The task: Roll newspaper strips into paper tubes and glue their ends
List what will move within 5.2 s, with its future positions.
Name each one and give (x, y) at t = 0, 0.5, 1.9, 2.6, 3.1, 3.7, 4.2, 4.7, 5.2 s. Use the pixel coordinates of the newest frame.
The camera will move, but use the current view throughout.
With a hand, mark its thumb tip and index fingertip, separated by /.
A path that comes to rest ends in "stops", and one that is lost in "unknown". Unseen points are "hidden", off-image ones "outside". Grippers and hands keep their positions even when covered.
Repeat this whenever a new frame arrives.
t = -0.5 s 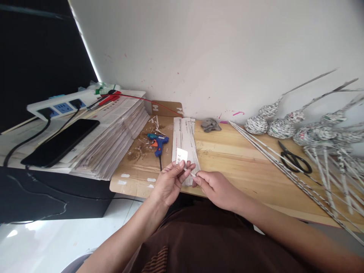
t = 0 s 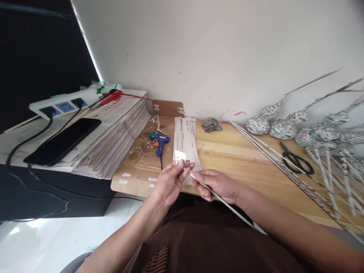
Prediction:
rolled newspaper tube: (220, 198) (189, 175) (220, 202) (215, 200) (213, 201) (209, 200) (181, 175) (205, 200) (194, 195)
left hand: (183, 162)/(183, 163) (181, 161)/(179, 162) (181, 168)/(180, 167) (178, 167)/(178, 166) (178, 167)/(177, 167) (177, 170)/(175, 168) (173, 168)/(173, 167) (171, 169)/(171, 168) (160, 166)/(161, 165)
right hand: (194, 174)/(196, 186) (188, 178)/(192, 185) (190, 175)/(192, 189) (186, 177)/(188, 189) (184, 178)/(189, 188) (183, 176)/(187, 192) (181, 182)/(188, 185) (179, 175)/(181, 192) (170, 160)/(173, 173)

